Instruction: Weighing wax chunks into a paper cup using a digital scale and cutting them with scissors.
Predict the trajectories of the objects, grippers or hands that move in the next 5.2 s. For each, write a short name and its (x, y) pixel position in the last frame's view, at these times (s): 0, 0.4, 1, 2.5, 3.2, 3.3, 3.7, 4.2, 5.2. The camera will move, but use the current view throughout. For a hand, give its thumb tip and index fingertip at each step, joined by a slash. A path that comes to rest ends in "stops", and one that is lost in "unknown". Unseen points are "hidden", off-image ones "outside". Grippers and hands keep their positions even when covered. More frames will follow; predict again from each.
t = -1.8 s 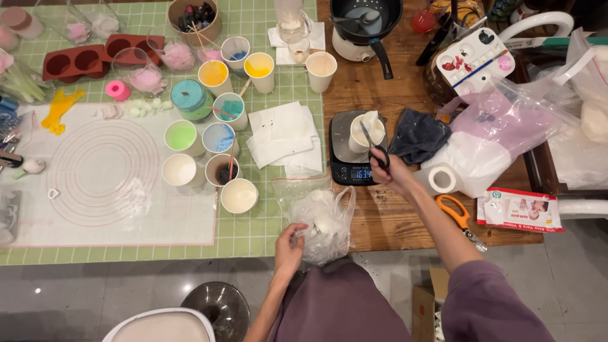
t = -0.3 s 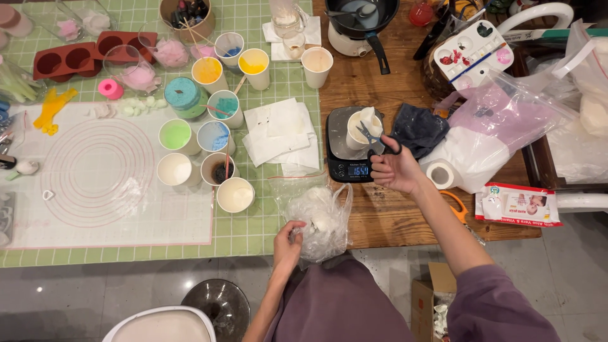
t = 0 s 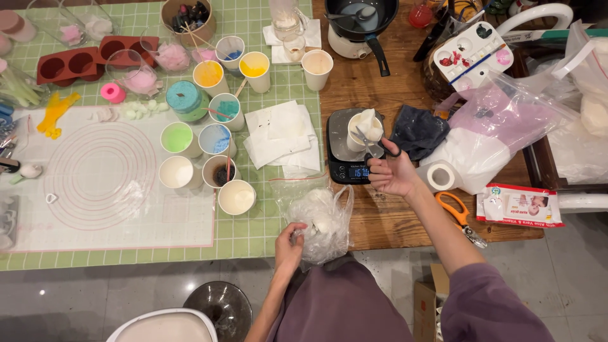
black-handled scissors: (373, 145) (375, 149) (382, 135) (382, 135) (369, 138) (368, 139) (365, 152) (357, 221) (370, 216)
left hand: (301, 235)/(304, 226) (301, 234)/(305, 226) (302, 234)/(306, 226) (302, 234)/(306, 226) (302, 235)/(307, 226) (302, 235)/(307, 227) (302, 236)/(307, 227) (300, 238)/(302, 225) (288, 241)/(279, 218)
right hand: (385, 138)/(385, 163) (394, 143)/(389, 169) (394, 127)/(394, 154) (398, 127)/(395, 152) (374, 134)/(378, 158) (371, 136)/(377, 158) (364, 151)/(376, 170) (362, 227)/(361, 230) (372, 227)/(377, 224)

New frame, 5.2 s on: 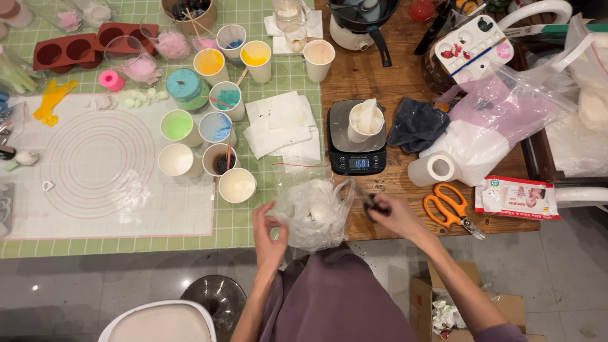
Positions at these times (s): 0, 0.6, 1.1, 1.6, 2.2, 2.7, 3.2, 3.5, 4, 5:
black-handled scissors: (369, 202) (369, 182) (379, 183) (400, 174) (355, 189) (340, 183) (319, 203) (342, 185) (348, 188) (381, 190)
thin plastic bag of white wax: (314, 212) (322, 208) (310, 204) (313, 218) (313, 218) (315, 228) (313, 232) (315, 225) (315, 218) (325, 214)
left hand: (287, 225)/(278, 202) (301, 242)/(298, 230) (260, 203)/(255, 207) (285, 251)/(280, 224) (281, 182)/(288, 181) (313, 200)/(320, 194) (306, 198)/(295, 186) (330, 217)/(315, 199) (311, 222)/(309, 219) (329, 247)/(335, 200)
right hand: (371, 213)/(375, 211) (353, 195)/(362, 187) (357, 189)/(369, 186) (377, 180)/(390, 175) (339, 199)/(348, 191) (321, 197)/(331, 193) (311, 215)/(320, 204) (326, 201)/(335, 192) (336, 203)/(344, 198) (382, 202)/(388, 194)

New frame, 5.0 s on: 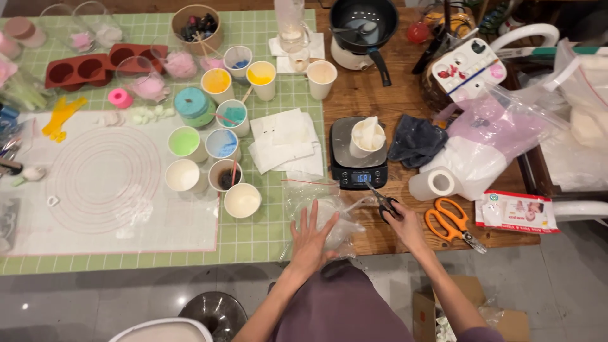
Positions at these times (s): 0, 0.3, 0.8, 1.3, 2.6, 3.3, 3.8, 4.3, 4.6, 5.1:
black-handled scissors: (383, 200) (400, 203) (402, 177) (334, 169) (309, 183) stops
thin plastic bag of white wax: (329, 224) (332, 217) (330, 218) (317, 232) (268, 187) (349, 210) (391, 251) (600, 237) outside outside
clear zip bag with red seal: (306, 197) (306, 197) (306, 197) (306, 197) (325, 243) (325, 273) (401, 291) outside outside outside
left hand: (333, 257)/(338, 211) (326, 231)/(331, 218) (328, 227)/(324, 221) (310, 229)/(310, 218) (255, 196)/(249, 165) (337, 227)/(332, 197) (380, 224)/(389, 211) (603, 221)/(599, 203) outside outside
right hand: (384, 213)/(389, 205) (399, 210)/(405, 210) (399, 184)/(405, 186) (338, 181)/(345, 173) (337, 210)/(331, 203) (358, 236)/(355, 231) (412, 246)/(410, 237) outside outside outside

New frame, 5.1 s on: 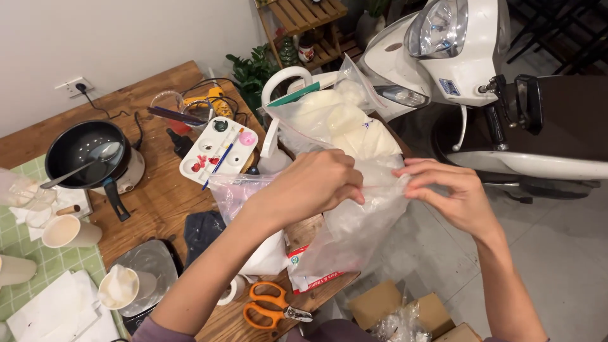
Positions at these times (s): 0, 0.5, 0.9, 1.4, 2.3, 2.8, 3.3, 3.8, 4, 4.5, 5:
thin plastic bag of white wax: (359, 217) (345, 184) (370, 163) (375, 173) stops
clear zip bag with red seal: (348, 230) (351, 172) (372, 159) (376, 173) stops
red and white wet wipes pack: (312, 272) (312, 272) (312, 272) (312, 272) (308, 257) (299, 268) (301, 270) (310, 268) (314, 267) (325, 250) (329, 263)
left hand: (361, 201)/(356, 196) (370, 150)/(364, 143) (342, 154)/(348, 150) (331, 233)/(332, 220) (305, 267)/(311, 260) (277, 271)/(283, 262) (282, 274)/(284, 264) (285, 271)/(287, 261) (283, 266)/(286, 256) (329, 246)/(329, 240) (309, 218)/(310, 221)
right hand: (408, 196)/(409, 191) (368, 185)/(367, 148) (387, 149)/(384, 128) (386, 157)/(404, 158) (335, 252)/(335, 248) (334, 250)/(333, 248) (336, 250)/(335, 248) (338, 251)/(334, 248) (342, 248)/(338, 246) (339, 241)/(339, 240) (345, 226)/(329, 227)

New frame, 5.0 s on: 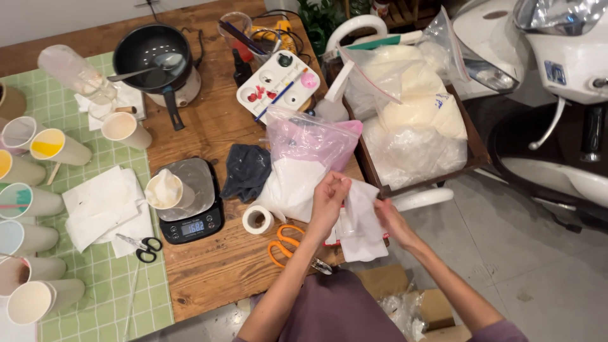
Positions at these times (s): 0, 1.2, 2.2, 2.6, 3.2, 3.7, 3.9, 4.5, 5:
red and white wet wipes pack: (359, 233) (349, 226) stops
white wet wipe: (356, 204) (169, 298) (108, 302) (105, 286) (182, 279) outside outside (131, 276) (179, 273)
thin clear plastic strip: (131, 299) (131, 299) (131, 299) (131, 299) (131, 299) (131, 299) (128, 307) (139, 261) (106, 254)
left hand: (349, 182)/(349, 186) outside/(145, 310) (99, 297)/(110, 290) (77, 279)/(102, 273) (142, 290)/(158, 279) outside outside/(42, 339) (127, 282)/(126, 274) (172, 266)/(171, 265)
right hand: (380, 201)/(361, 199) (183, 280)/(167, 266) (107, 298)/(81, 297) (79, 309)/(45, 322) outside/(37, 327) (136, 311)/(136, 298) (96, 336)/(100, 323) (161, 264)/(153, 256) (174, 284)/(178, 269)

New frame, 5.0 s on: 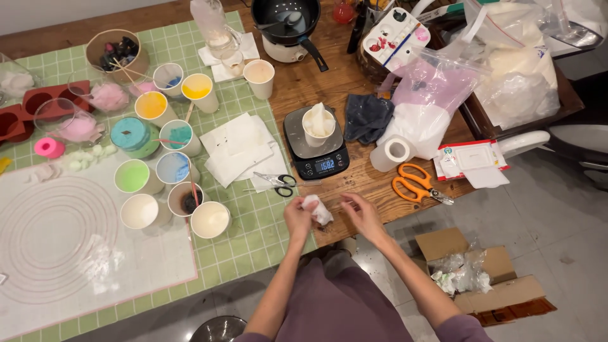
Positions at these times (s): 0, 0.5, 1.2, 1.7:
left hand: (315, 201)/(312, 201) (303, 208)/(306, 207) (303, 166)/(278, 147) (334, 129)/(294, 104)
right hand: (341, 207)/(339, 195) (317, 205)/(312, 202) (344, 172)/(342, 167) (336, 136)/(331, 135)

